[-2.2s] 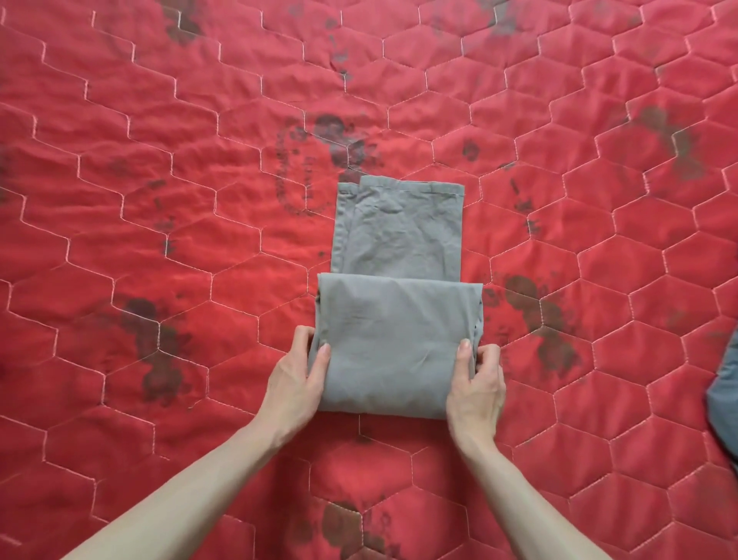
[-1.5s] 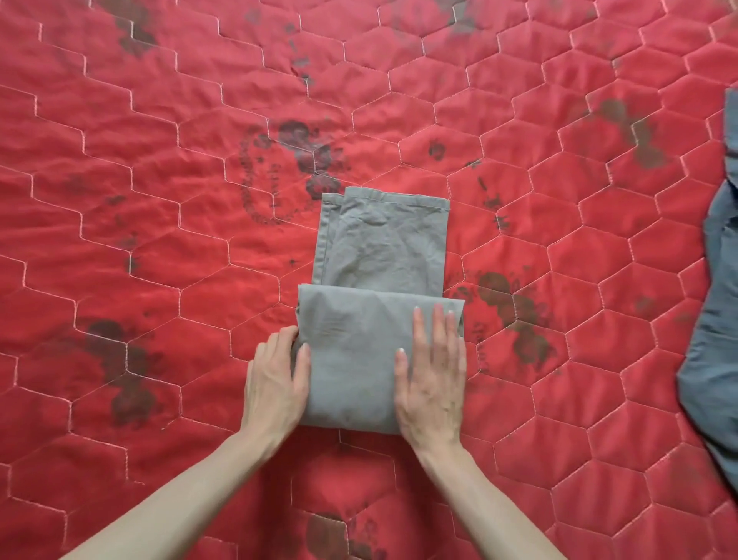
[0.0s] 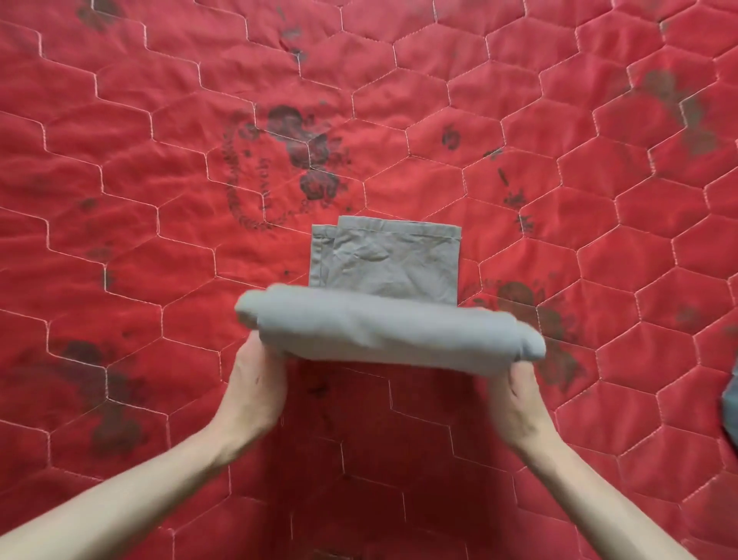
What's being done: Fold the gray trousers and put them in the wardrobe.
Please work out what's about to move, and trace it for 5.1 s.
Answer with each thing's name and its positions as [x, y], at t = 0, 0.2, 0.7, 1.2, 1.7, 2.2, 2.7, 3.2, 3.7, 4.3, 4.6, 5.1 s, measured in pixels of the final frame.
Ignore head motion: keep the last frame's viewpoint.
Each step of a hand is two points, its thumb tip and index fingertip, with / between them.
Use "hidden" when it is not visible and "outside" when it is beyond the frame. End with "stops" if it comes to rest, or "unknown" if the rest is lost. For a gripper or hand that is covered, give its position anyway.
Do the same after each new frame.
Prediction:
light gray trousers: [389, 309] [389, 281] [389, 263] [388, 273] [400, 336] hidden hidden hidden hidden hidden hidden hidden
left hand: [286, 325]/[305, 327] [265, 266]/[308, 267] [357, 275]/[312, 268] [355, 278]/[339, 260] [303, 333]/[335, 325] unknown
right hand: [483, 345]/[457, 320] [514, 300]/[484, 275] [445, 270]/[499, 248] [434, 256]/[438, 256] [505, 328]/[510, 270] unknown

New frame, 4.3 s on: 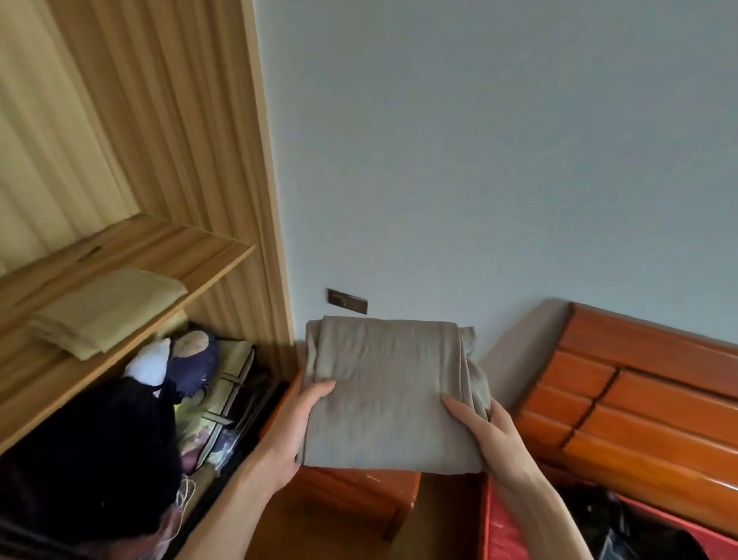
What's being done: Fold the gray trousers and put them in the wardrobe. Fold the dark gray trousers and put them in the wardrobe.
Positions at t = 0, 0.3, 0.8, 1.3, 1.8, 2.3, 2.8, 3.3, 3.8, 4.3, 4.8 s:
light gray trousers: [392, 395] [351, 345] [223, 326] [124, 306] [92, 283] [91, 288] [103, 296] stops
left hand: [338, 382]/[336, 370] [299, 353]/[295, 347] [166, 358]/[149, 341] [66, 341]/[51, 332] [52, 302]/[30, 307] [69, 313]/[35, 310] [75, 319]/[40, 322] [91, 311]/[58, 302] [80, 303]/[56, 298] [34, 370]/outside outside
right hand: [443, 401]/[443, 393] [389, 341]/[388, 338] [274, 282]/[270, 294] [161, 276]/[171, 270] [129, 257]/[133, 250] [121, 262]/[126, 257] [132, 273]/[146, 261] [131, 285]/[129, 264] [128, 274]/[126, 263] [70, 308]/[60, 283] outside

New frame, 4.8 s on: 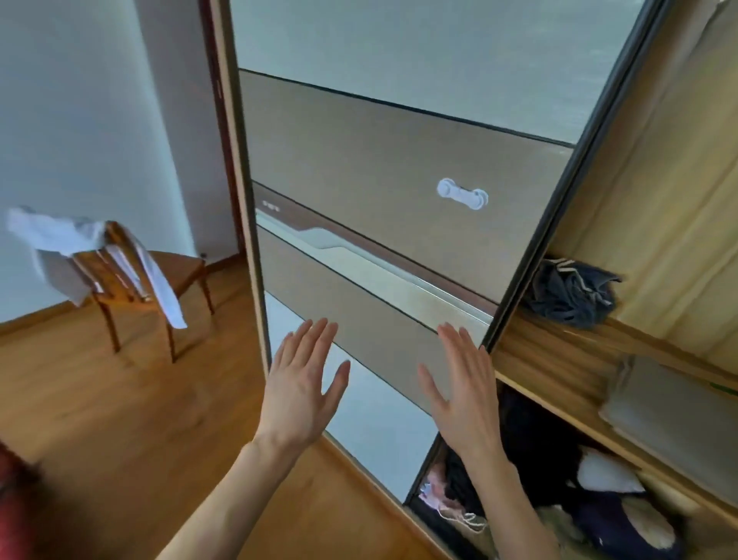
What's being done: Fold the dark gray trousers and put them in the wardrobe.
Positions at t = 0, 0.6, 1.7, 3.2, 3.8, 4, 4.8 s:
left hand: [349, 361]/[335, 324] [64, 356]/[29, 333] outside outside outside outside outside
right hand: [423, 364]/[442, 328] [158, 326]/[171, 290] outside outside outside outside outside

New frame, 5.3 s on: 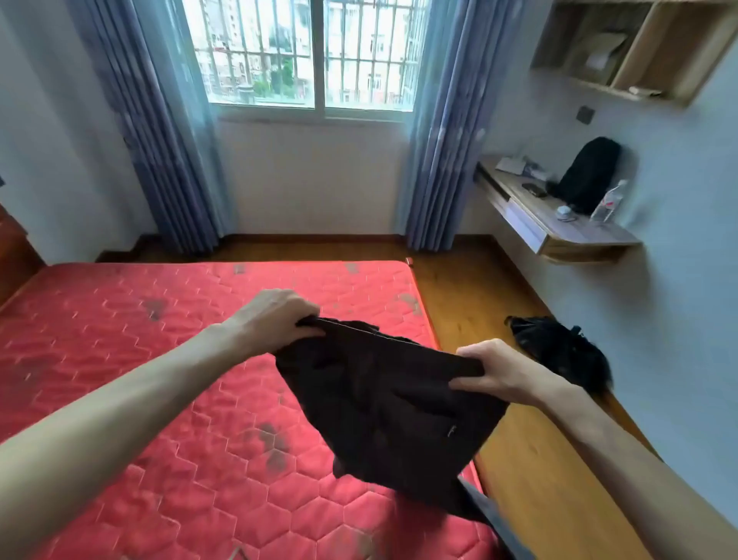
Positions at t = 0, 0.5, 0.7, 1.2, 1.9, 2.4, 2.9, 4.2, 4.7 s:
dark gray trousers: [392, 410] [342, 320] [337, 295] [314, 273] [312, 270] [352, 257] [344, 261] [339, 247] [352, 251]
left hand: [324, 330]/[302, 327] [218, 219]/[215, 209] [187, 178]/[190, 164] [152, 114]/[146, 96] [195, 89]/[202, 58] [293, 108]/[300, 88] [322, 95]/[326, 83] [269, 122]/[279, 124] [277, 106]/[284, 112]
right hand: [449, 385]/[444, 375] [420, 224]/[429, 222] [430, 165]/[435, 164] [400, 120]/[411, 129] [396, 124]/[380, 112] [314, 116]/[327, 80] [310, 114]/[328, 103] [362, 99]/[361, 89] [368, 91]/[377, 68]

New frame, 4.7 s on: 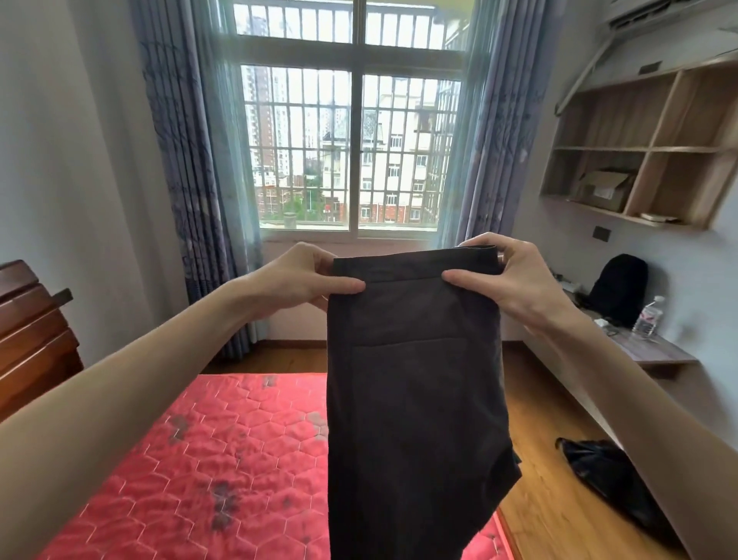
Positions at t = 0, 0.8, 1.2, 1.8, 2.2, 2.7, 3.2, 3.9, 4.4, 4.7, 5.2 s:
dark gray trousers: [417, 404] [359, 381] [342, 344] [366, 329] [357, 478] outside outside outside outside outside outside
left hand: [362, 283]/[364, 284] [322, 317]/[338, 313] [297, 262]/[307, 262] [328, 307]/[334, 304] outside outside outside outside outside outside outside
right hand: [447, 274]/[452, 254] [405, 316]/[388, 305] [367, 250]/[365, 257] [406, 300]/[397, 298] outside outside outside outside outside unknown

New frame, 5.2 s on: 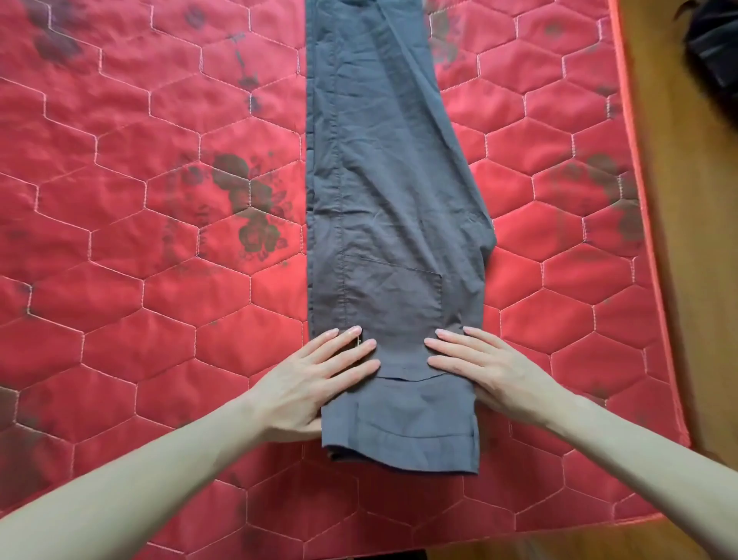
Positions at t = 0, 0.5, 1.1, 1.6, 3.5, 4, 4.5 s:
dark gray trousers: [394, 248] [401, 254] [401, 237] [398, 217] hidden [386, 176] [389, 177]
left hand: [351, 411]/[376, 359] [356, 329]/[359, 344] [347, 319]/[344, 326] [379, 313]/[368, 278] unknown
right hand: [461, 372]/[430, 355] [466, 341]/[457, 333] [476, 312]/[472, 326] [455, 295]/[468, 262] unknown

